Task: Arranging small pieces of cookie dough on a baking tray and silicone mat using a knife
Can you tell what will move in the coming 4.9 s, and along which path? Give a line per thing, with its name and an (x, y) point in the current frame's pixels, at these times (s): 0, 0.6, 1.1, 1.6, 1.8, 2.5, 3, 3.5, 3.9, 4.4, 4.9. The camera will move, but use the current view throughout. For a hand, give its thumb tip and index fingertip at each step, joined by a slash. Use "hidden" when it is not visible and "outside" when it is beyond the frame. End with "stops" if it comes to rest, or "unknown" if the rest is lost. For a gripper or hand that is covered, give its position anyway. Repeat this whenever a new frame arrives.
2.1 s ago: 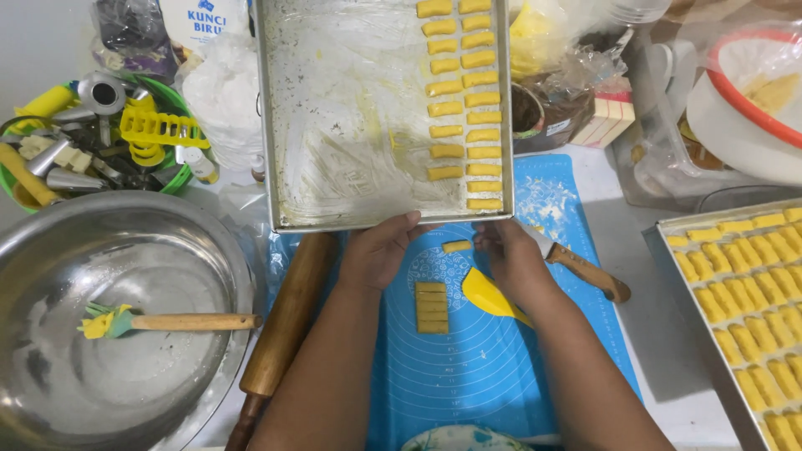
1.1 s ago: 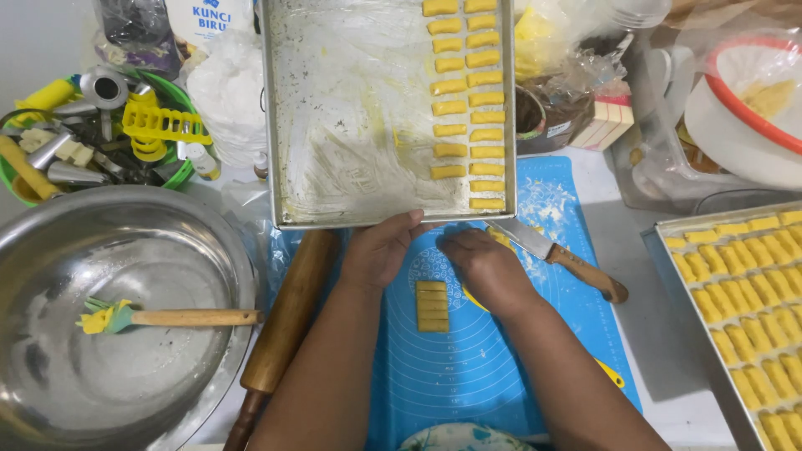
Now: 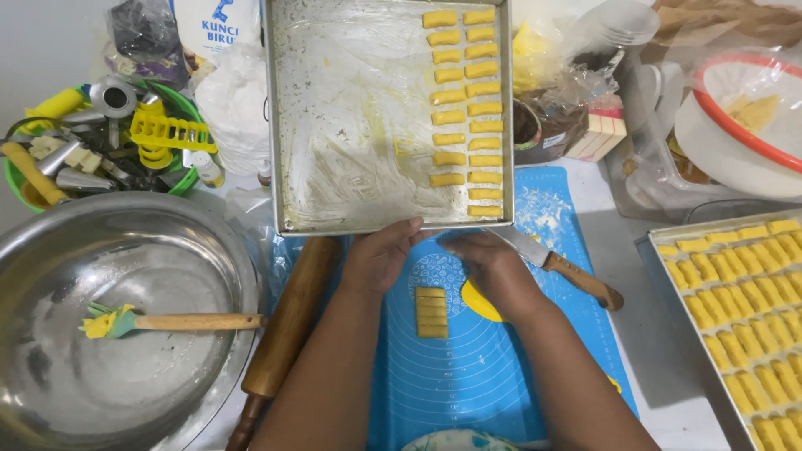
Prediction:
yellow silicone spatula: (486, 307) (486, 307) (486, 307) (486, 307) (486, 307) (497, 281) (478, 290) (478, 328) (505, 263) (505, 275) (505, 275)
small yellow dough stick: hidden (466, 198) (456, 199) (445, 200) (443, 195) stops
small yellow dough stick: (432, 332) (432, 332) (432, 332) (432, 332) (432, 332) (432, 332) (432, 332) (434, 344) (460, 248) (449, 242) (449, 242)
bunch of cut dough strips: (431, 312) (431, 312) (431, 312) (431, 312) (431, 312) (431, 312) (431, 312) (434, 325) (468, 236) (458, 234) (458, 234)
left hand: (428, 220)/(424, 182) (430, 227)/(430, 194) (429, 216)/(427, 205) (435, 215)/(428, 206) (429, 210)/(417, 206) (420, 217)/(411, 173) (417, 217)/(411, 174) (420, 217)/(413, 175) (416, 215)/(406, 169) (414, 215)/(403, 169) (415, 219)/(406, 176)
right hand: (459, 254)/(436, 243) (476, 208)/(465, 189) (452, 205)/(442, 203) (566, 199)/(560, 189) (531, 300)/(528, 286) (494, 280)/(488, 266) (473, 290)/(460, 278) (476, 331)/(459, 320) (499, 271)/(498, 249) (457, 282)/(440, 269) (436, 313)/(421, 304)

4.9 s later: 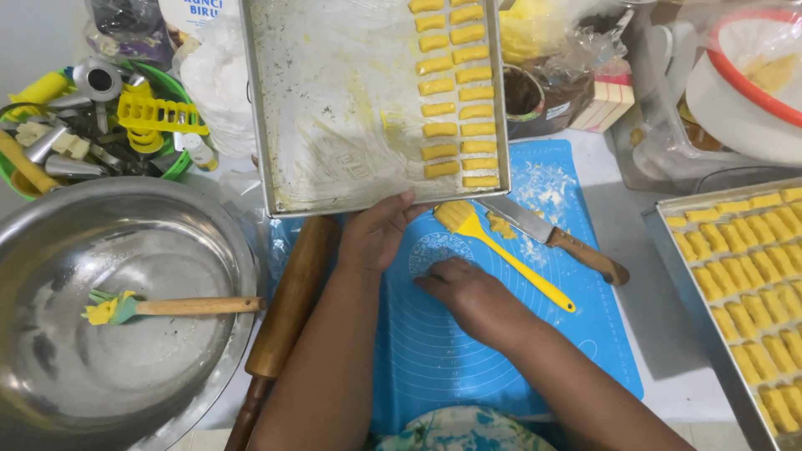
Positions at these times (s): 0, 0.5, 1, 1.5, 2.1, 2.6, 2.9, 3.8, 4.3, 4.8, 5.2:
partly filled metal baking tray: (377, 83) (377, 83) (381, 88) (386, 85) (475, 90) (597, 144) (622, 169) (785, 313) outside outside outside
small yellow dough stick: (441, 169) (441, 169) (446, 171) (448, 172) (502, 205) (585, 267) (618, 294) (707, 381) (719, 415) (734, 418) (724, 390)
small yellow dough stick: (428, 280) (428, 280) (454, 270) (458, 268) (468, 274) stops
left hand: (411, 197)/(401, 153) (412, 194)/(400, 147) (415, 196)/(405, 151) (420, 195)/(407, 149) (459, 226)/(447, 162) (530, 283)/(533, 212) (541, 302)/(533, 212) (653, 297)/(649, 285) (670, 336)/(673, 330) (706, 332)/(692, 320) (697, 304)/(682, 300)
right hand: (437, 293)/(421, 284) (477, 259)/(467, 239) (445, 281)/(483, 225) (447, 276)/(480, 223) (631, 252)/(637, 207) (661, 312)/(684, 245) (710, 343)/(718, 270) outside (610, 445)/(590, 426) (594, 429)/(579, 408) (586, 423)/(574, 403)

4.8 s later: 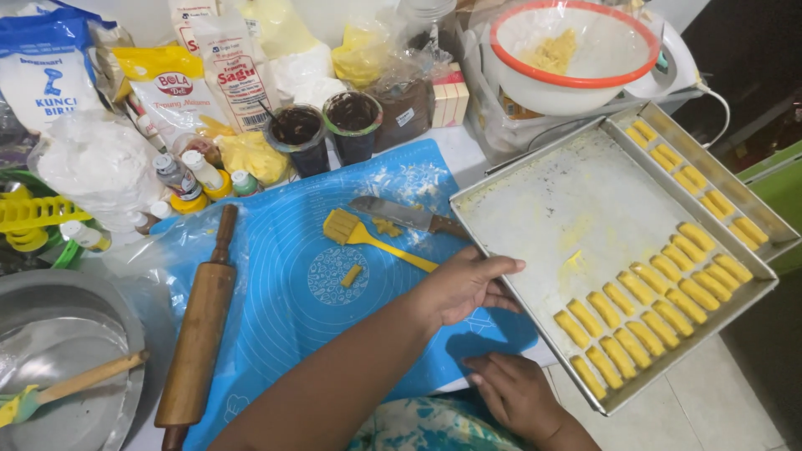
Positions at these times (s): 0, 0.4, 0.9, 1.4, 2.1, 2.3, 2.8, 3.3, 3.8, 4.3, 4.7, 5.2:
partly filled metal baking tray: (608, 257) (599, 244) (598, 230) (606, 224) (593, 221) stops
small yellow dough stick: (573, 330) (562, 309) (551, 289) (548, 278) stops
small yellow dough stick: (351, 276) (351, 276) (351, 276) (351, 276) (351, 276) (345, 279) (331, 286) (351, 292) (348, 279) (336, 284) (360, 290) (368, 293)
left hand: (523, 265)/(524, 259) (515, 244)/(516, 245) (510, 208)/(510, 223) (506, 188)/(513, 207) (308, 226)/(314, 213) (278, 271)/(281, 255) (326, 286)/(329, 274) (339, 297)/(340, 265) (335, 288)/(332, 256) (344, 283)/(334, 251) (345, 286)/(346, 252) (344, 298)/(351, 256)
right hand: (476, 376)/(464, 362) (465, 372)/(455, 359) (460, 370)/(451, 359) (459, 369)/(450, 357) (366, 285)/(348, 272) (350, 284)/(336, 281) (331, 290)/(319, 281) (346, 301)/(331, 254) (351, 304)/(336, 258) (355, 305)/(335, 264) (352, 305)/(343, 276) (361, 304)/(354, 282)

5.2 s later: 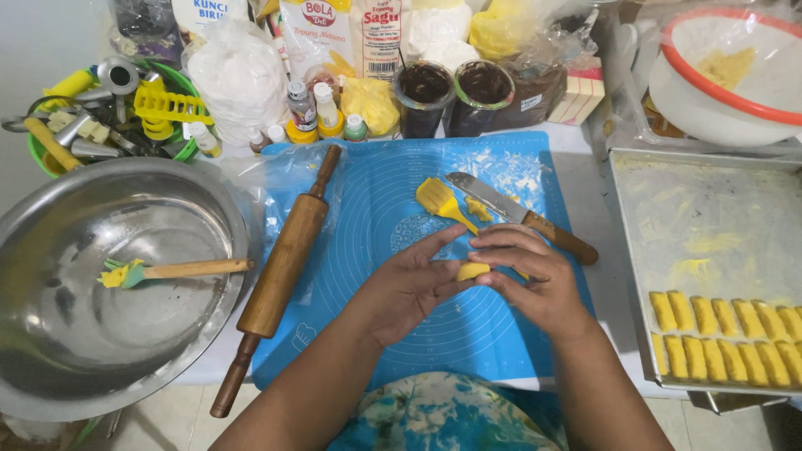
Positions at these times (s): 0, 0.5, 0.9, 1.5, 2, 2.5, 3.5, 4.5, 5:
small yellow dough stick: (472, 271) (476, 261) (474, 257) (465, 257) (497, 266) (692, 289) (651, 306) stops
left hand: (456, 268)/(463, 229) (460, 258)/(463, 228) (459, 254)/(460, 223) (451, 257)/(447, 216) (456, 247)/(457, 207) (457, 253)/(459, 214) (454, 248)/(458, 217) (386, 198)/(376, 181) (394, 205)/(376, 182)
right hand: (472, 279)/(470, 257) (473, 268)/(473, 247) (475, 263)/(472, 241) (464, 263)/(461, 244) (491, 276)/(487, 251) (691, 304)/(694, 279) (683, 313)/(668, 306) (543, 280)/(527, 253) (483, 246)/(483, 230)

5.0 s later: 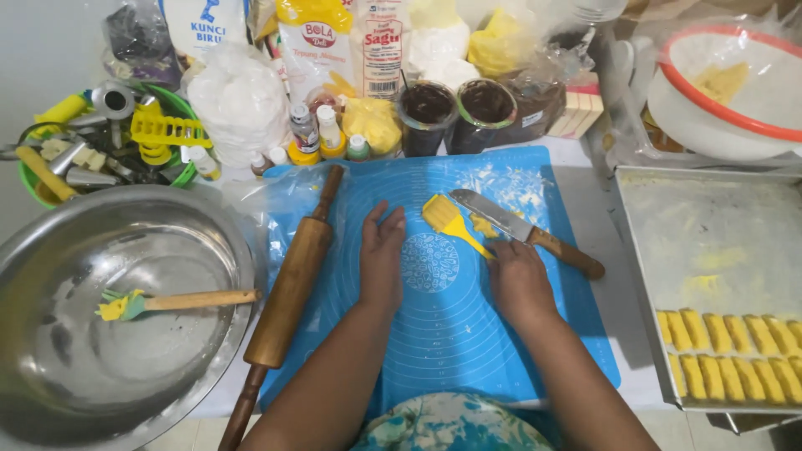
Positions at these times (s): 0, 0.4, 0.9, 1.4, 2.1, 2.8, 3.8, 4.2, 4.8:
yellow silicone spatula: (474, 242) (463, 243) (455, 244) (466, 243) (460, 231) stops
small yellow dough stick: (434, 219) (418, 217) (407, 217) (411, 223) (433, 232) (443, 234) (421, 224) (416, 224) (441, 231)
bunch of cut dough strips: (441, 210) (427, 206) (418, 206) (433, 200) (433, 210) stops
left hand: (401, 226)/(382, 203) (415, 223)/(397, 207) (413, 222)/(398, 210) (414, 223)/(402, 211) (421, 234)/(417, 224) (440, 238)/(432, 211) (427, 228)/(411, 203) (427, 228)/(408, 205) (425, 227)/(416, 205)
right hand: (490, 263)/(489, 247) (482, 261)/(478, 248) (473, 261)/(469, 250) (483, 260)/(478, 245) (426, 246)/(426, 222) (431, 248)/(435, 214) (428, 249)/(434, 203) (418, 256)/(430, 204) (436, 248)/(442, 200)

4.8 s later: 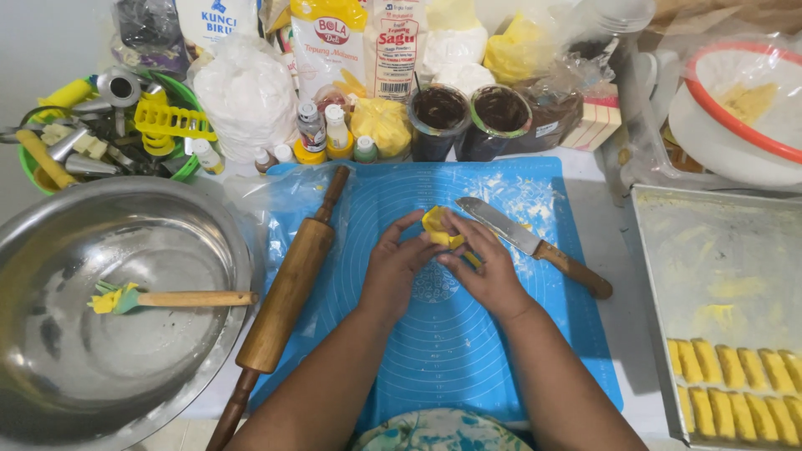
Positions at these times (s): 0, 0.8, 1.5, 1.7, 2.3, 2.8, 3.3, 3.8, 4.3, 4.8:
left hand: (430, 235)/(422, 211) (424, 231)/(433, 215) (430, 233)/(440, 217) (428, 234)/(435, 216) (444, 251)/(432, 218) (443, 247)/(432, 215) stops
right hand: (440, 257)/(449, 209) (441, 255)/(444, 230) (440, 257)/(437, 239) (440, 261)/(444, 231) (445, 257)/(445, 237) (448, 252)/(448, 230) (446, 252)/(443, 235) (448, 251)/(448, 232) stops

